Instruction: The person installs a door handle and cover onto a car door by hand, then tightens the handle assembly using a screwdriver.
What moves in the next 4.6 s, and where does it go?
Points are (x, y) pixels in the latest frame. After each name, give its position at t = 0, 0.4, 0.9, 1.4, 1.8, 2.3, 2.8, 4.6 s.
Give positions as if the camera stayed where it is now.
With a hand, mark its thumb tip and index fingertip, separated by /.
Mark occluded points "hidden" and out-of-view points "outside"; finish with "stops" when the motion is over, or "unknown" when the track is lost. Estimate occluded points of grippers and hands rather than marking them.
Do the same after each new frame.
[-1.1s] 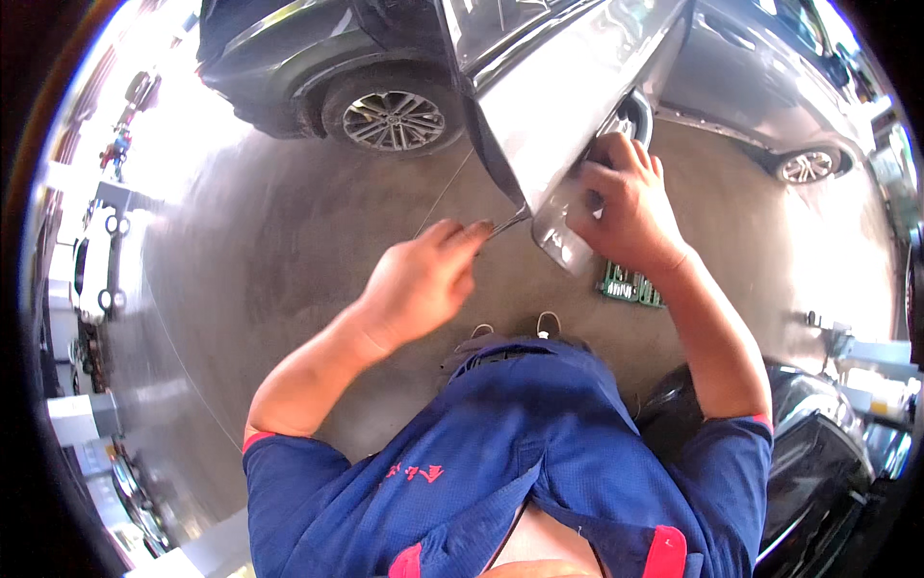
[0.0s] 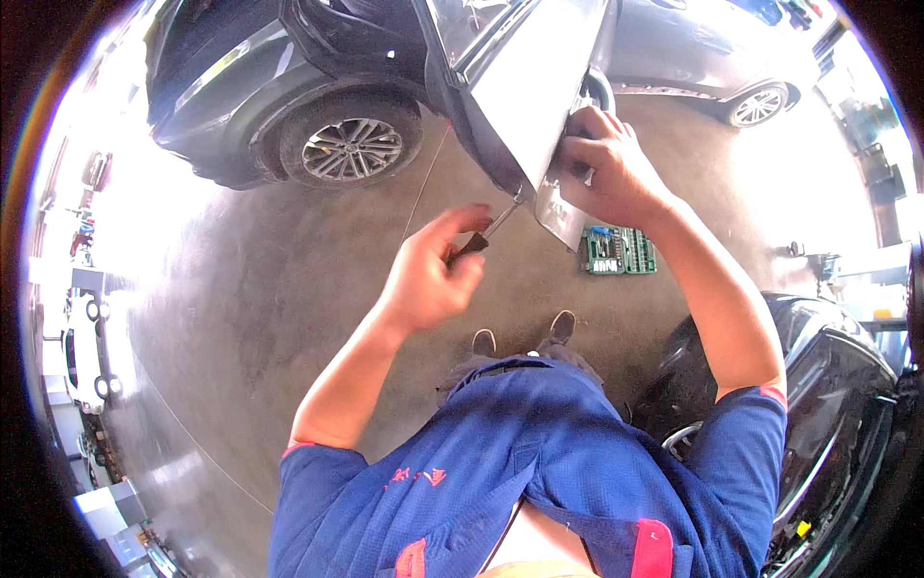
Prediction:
black-handled screwdriver: (478, 241) (479, 241) (472, 240) (477, 243) (475, 239) (479, 241) (479, 243) (441, 346)
left hand: (466, 246)/(487, 213) (463, 237)/(480, 210) (459, 238)/(490, 219) (474, 256)/(497, 224) (473, 250)/(491, 221) (459, 243)/(484, 214) (469, 254)/(481, 217) (440, 363)/(446, 345)
right hand: (570, 181)/(570, 165) (569, 182)/(568, 164) (567, 183)/(565, 165) (569, 181)/(564, 164) (570, 180)/(566, 163) (570, 180)/(568, 165) (568, 182)/(565, 167) (592, 147)/(580, 129)

